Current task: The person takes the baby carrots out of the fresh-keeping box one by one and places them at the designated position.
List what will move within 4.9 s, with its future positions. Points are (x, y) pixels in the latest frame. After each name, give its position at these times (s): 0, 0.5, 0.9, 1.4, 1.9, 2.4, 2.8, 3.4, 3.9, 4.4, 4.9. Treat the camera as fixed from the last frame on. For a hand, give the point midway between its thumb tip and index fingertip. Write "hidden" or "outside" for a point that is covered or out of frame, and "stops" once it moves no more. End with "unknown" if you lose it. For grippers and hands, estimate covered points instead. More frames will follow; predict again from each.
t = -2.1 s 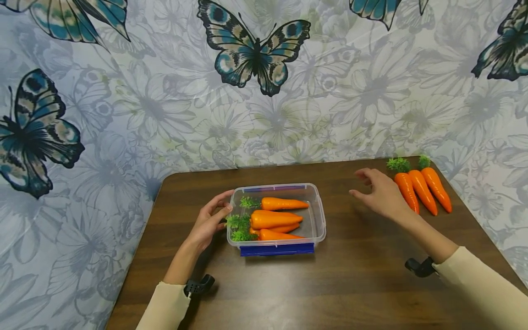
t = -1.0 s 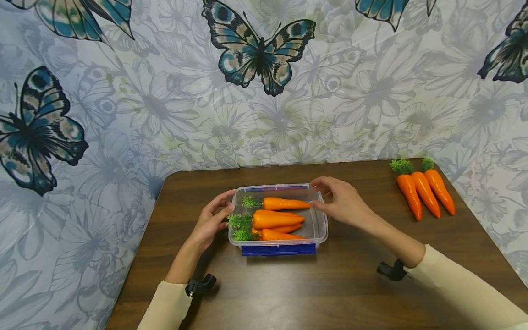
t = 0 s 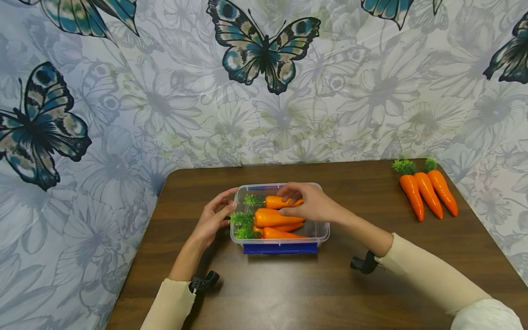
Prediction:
orange toy carrot with green top: (276, 218) (276, 218) (272, 220) (272, 220) (274, 215) (281, 211) (289, 207) (304, 201) (326, 198) (344, 201) (360, 204)
right hand: (272, 205) (260, 215) (257, 219) (254, 218) (258, 209) (263, 200) (272, 195) (291, 185) (314, 180) (332, 183) (350, 186)

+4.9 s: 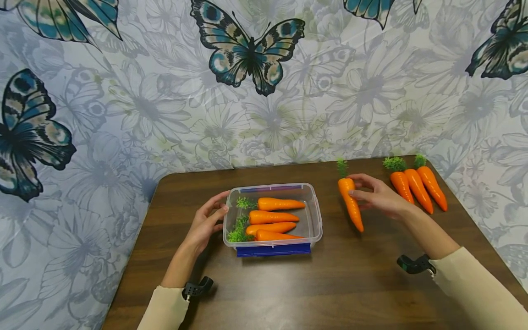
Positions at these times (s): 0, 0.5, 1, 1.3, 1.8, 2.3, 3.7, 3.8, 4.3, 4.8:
orange toy carrot with green top: (351, 203) (370, 201) (384, 200) (389, 199) stops
right hand: (341, 185) (360, 184) (374, 183) (378, 183) (380, 183) (379, 183) (306, 194) (299, 197) (271, 216) (257, 228)

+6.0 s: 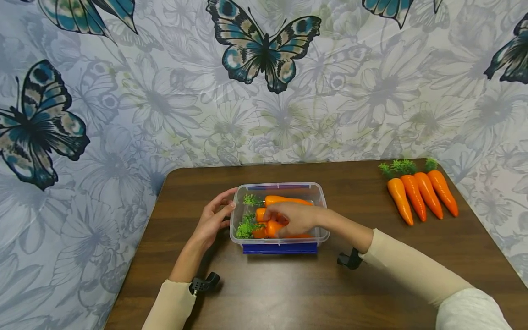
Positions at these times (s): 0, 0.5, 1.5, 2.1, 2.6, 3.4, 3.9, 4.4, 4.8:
orange toy carrot with green top: (285, 231) (286, 223) (303, 206) (321, 198) (338, 195) (368, 204) (383, 208) (390, 204) (390, 203)
right hand: (264, 229) (266, 216) (287, 191) (310, 177) (328, 173) (357, 182) (368, 186) (373, 185) (375, 184)

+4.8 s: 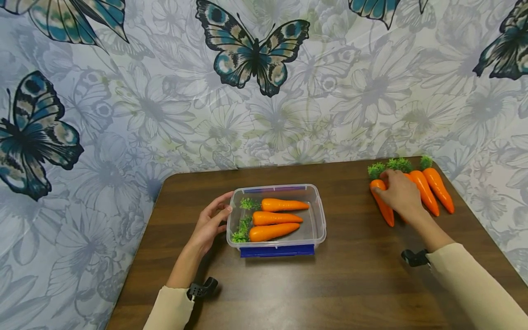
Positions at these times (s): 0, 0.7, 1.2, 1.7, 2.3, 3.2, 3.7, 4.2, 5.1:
orange toy carrot with green top: (383, 202) (382, 201) (372, 200) stops
orange toy carrot with green top: (272, 232) (272, 232) (272, 232) (272, 232) (272, 232) (272, 232) (270, 233) (273, 237) (278, 218)
right hand: (370, 184) (367, 183) (343, 184) (320, 189) (294, 204) (258, 226) (254, 234) (258, 234) (264, 214)

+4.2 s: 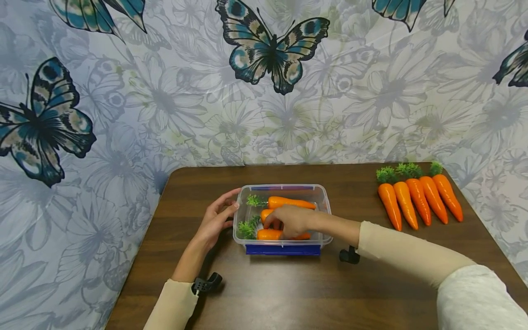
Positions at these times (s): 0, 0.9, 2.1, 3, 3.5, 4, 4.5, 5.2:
orange toy carrot with green top: (280, 236) (286, 218) (327, 199) (364, 203) (377, 210) (381, 207) stops
right hand: (266, 233) (273, 213) (318, 192) (356, 193) (369, 198) (375, 199) stops

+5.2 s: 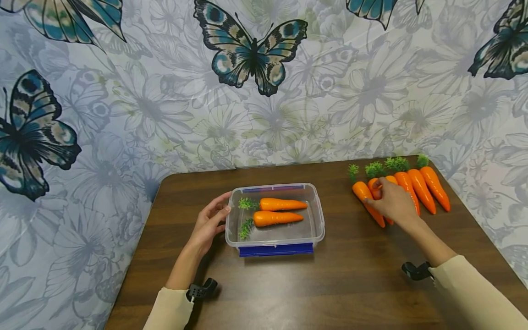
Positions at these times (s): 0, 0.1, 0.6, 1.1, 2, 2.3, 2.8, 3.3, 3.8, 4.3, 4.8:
orange toy carrot with green top: (276, 218) (276, 218) (276, 218) (276, 218) (276, 218) (276, 218) (276, 218) (276, 218) (276, 218) (267, 224) (268, 227)
right hand: (362, 195) (362, 196) (363, 196) (363, 196) (349, 191) (329, 191) (293, 196) (266, 206) (251, 215) (248, 225) (248, 230)

